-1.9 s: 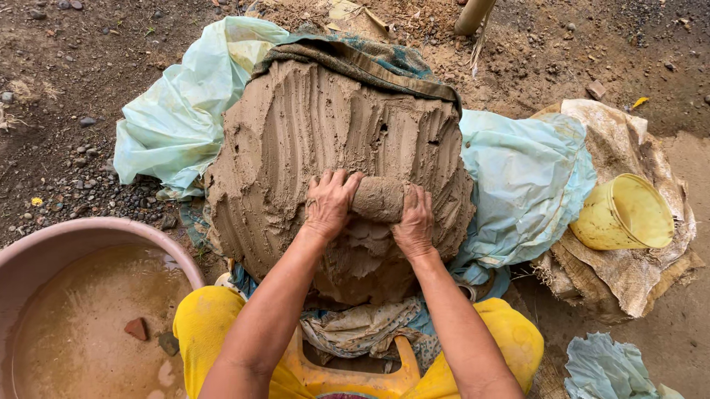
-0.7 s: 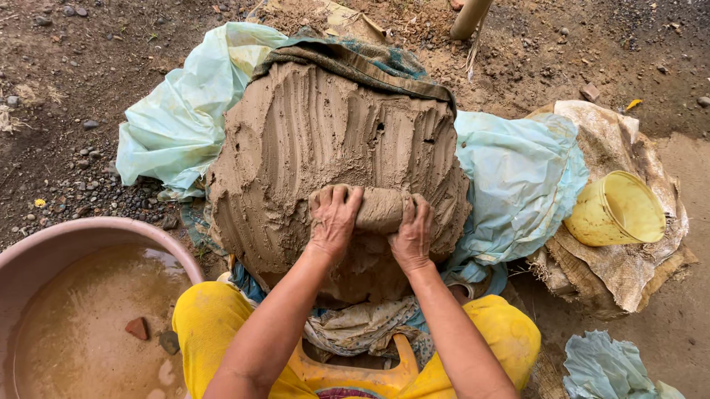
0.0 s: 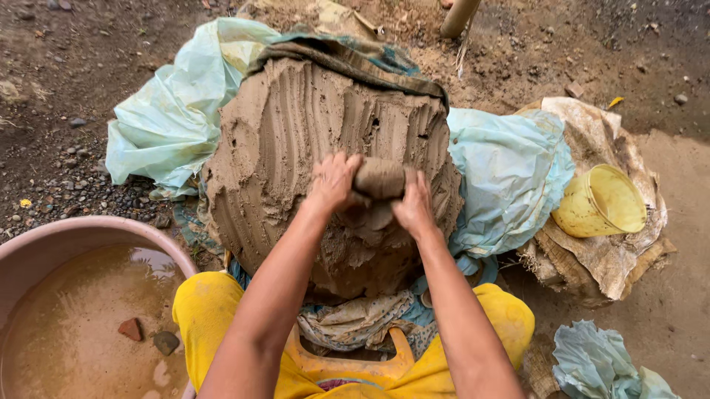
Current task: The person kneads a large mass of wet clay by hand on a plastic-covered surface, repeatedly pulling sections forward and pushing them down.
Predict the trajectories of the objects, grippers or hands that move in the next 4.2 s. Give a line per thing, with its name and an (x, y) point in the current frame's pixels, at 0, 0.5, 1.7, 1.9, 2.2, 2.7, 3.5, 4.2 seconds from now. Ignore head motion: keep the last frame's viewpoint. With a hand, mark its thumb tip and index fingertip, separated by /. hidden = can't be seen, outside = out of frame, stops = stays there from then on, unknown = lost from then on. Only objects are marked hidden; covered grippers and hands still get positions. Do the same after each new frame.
rolled lump of wet clay: (378, 180) (362, 230) (364, 233) (369, 219) (379, 194) (380, 211) (374, 203) (359, 241)
left hand: (361, 194)/(359, 158) (348, 235)/(350, 208) (365, 257)/(357, 217) (350, 217)/(366, 198) (357, 176)/(361, 174) (375, 233)/(362, 184) (352, 181)/(362, 175) (342, 283)/(354, 257)
right hand: (398, 203)/(408, 167) (371, 252)/(400, 221) (379, 262)/(399, 230) (383, 243)/(402, 214) (401, 211)/(409, 182) (389, 235)/(413, 202) (399, 212)/(405, 186) (380, 291)/(398, 263)

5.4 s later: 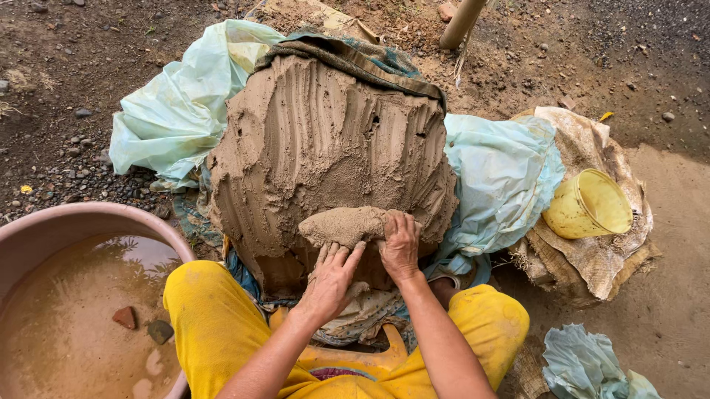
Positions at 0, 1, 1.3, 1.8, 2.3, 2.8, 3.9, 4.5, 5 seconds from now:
rolled lump of wet clay: (355, 226) (372, 209) (376, 217) (377, 212) (378, 209) (380, 197) (382, 201) (383, 201) (384, 209)
left hand: (361, 284)/(359, 243) (343, 193)/(354, 186) (347, 203)/(350, 191) (375, 245)/(361, 201) (342, 195)/(349, 186) (349, 197)/(353, 184) (366, 194)/(358, 178) (369, 195)/(359, 179) (371, 198)/(355, 185)
right hand: (382, 236)/(387, 213) (391, 211)/(410, 177) (385, 245)/(416, 212) (416, 230)/(422, 209) (374, 242)/(428, 212) (402, 191)/(415, 179) (364, 234)/(391, 208) (381, 226)/(398, 207) (362, 269)/(383, 243)

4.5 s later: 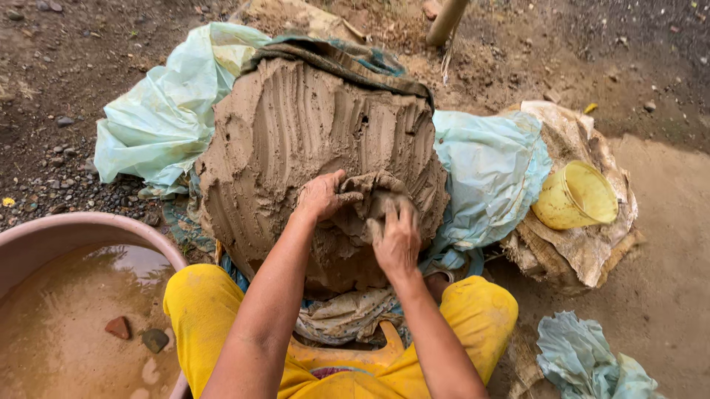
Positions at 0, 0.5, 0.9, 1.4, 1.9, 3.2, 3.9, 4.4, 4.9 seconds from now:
rolled lump of wet clay: (369, 202) (371, 210) (372, 205) (368, 205) (373, 207) (356, 226) outside (480, 374) (480, 374)
left hand: (355, 196)/(344, 181) (357, 199)/(341, 187) (362, 201)/(344, 189) (362, 202)/(343, 189) (363, 203)/(346, 190) (334, 251)/(340, 231) unknown
right hand: (369, 227)/(384, 207) (353, 271)/(372, 243) (367, 231)/(383, 211) (382, 232)/(394, 212) (400, 233)/(421, 222) (379, 243)/(389, 215) outside outside outside

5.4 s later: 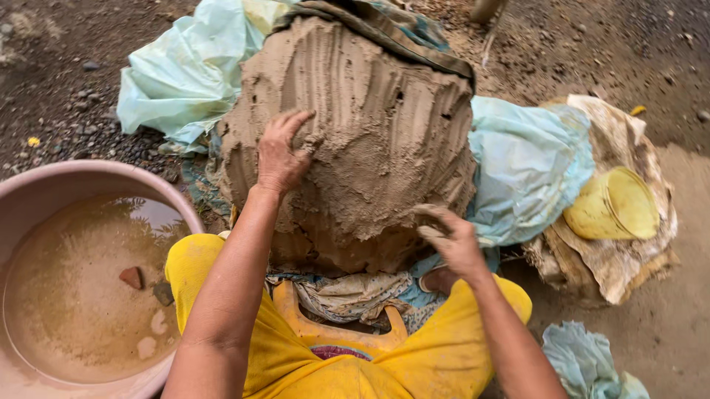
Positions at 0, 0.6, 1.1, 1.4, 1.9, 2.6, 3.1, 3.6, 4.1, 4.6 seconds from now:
rough folded chunk of wet clay: hidden hidden (284, 94) (298, 130) (325, 195) (412, 111) (435, 124) (435, 124) (435, 124) (505, 82)
left hand: (302, 147)/(308, 117) (268, 57)/(269, 56) (273, 64)/(277, 83) (285, 91)/(283, 111) (305, 157)/(307, 186) (332, 39)/(342, 46) (240, 114)/(256, 120) (257, 140)/(271, 160) (334, 226)/(335, 240) (473, 159)/(505, 123)
right hand: (422, 231)/(422, 209) (287, 76)/(292, 62) (283, 82)/(290, 69) (292, 98)/(303, 93) (310, 167)/(324, 170) (411, 138)/(415, 119) (251, 124)/(249, 114) (266, 151)/(273, 139) (342, 237)/(347, 241) (473, 157)/(502, 119)

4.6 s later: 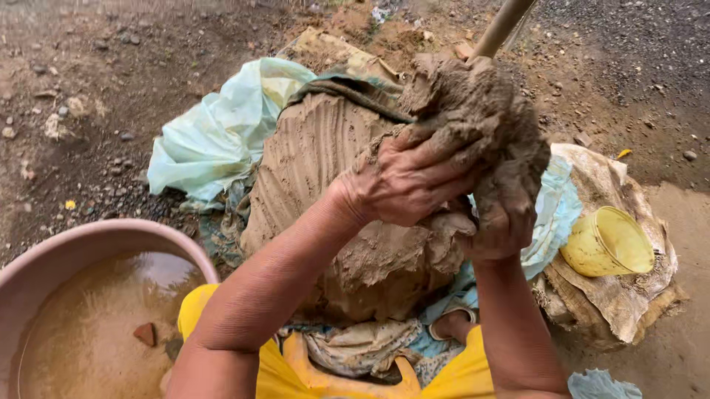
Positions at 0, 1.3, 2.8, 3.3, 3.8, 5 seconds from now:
rough folded chunk of wet clay: (472, 127) (405, 238) (369, 197) (372, 197) (372, 199) (376, 192)
left hand: (441, 202)/(463, 169) (393, 251)/(390, 212) (357, 222)/(338, 179) (348, 174)/(343, 168) (363, 181)/(346, 172) (364, 166)/(349, 162)
right hand: (434, 203)/(455, 169) (414, 217)/(419, 201) (396, 181)/(400, 175) (376, 214)/(422, 173) (405, 194)/(427, 175) (406, 206)/(407, 193)

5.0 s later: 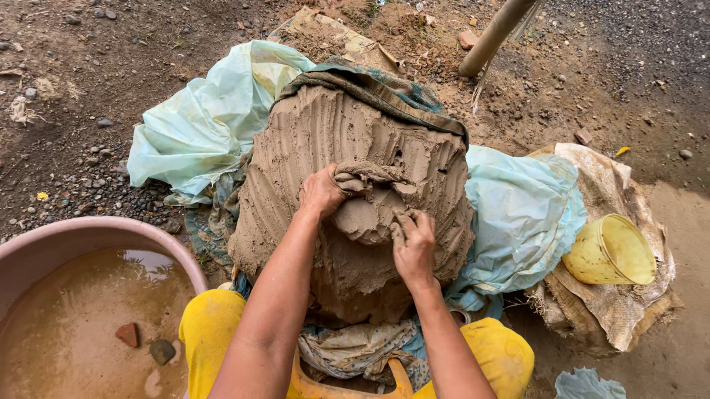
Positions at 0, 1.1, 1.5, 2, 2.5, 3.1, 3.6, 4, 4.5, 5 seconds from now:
left hand: (360, 183)/(344, 177) (328, 193)/(341, 178) (339, 184)/(344, 181) (356, 185)/(345, 178) (358, 182)/(341, 178) (367, 230)/(332, 190) (324, 182)/(331, 179) (341, 184)/(332, 176) (354, 222)/(333, 183) (338, 178)/(333, 178)
right hand: (403, 226)/(404, 213) (434, 311)/(421, 310) (380, 238)/(386, 218) (361, 264)/(366, 244) (374, 225)/(418, 200) (406, 209)/(423, 188) (370, 241)/(423, 202) (377, 222)/(422, 197) (407, 208)/(423, 183) (369, 236)/(412, 205)

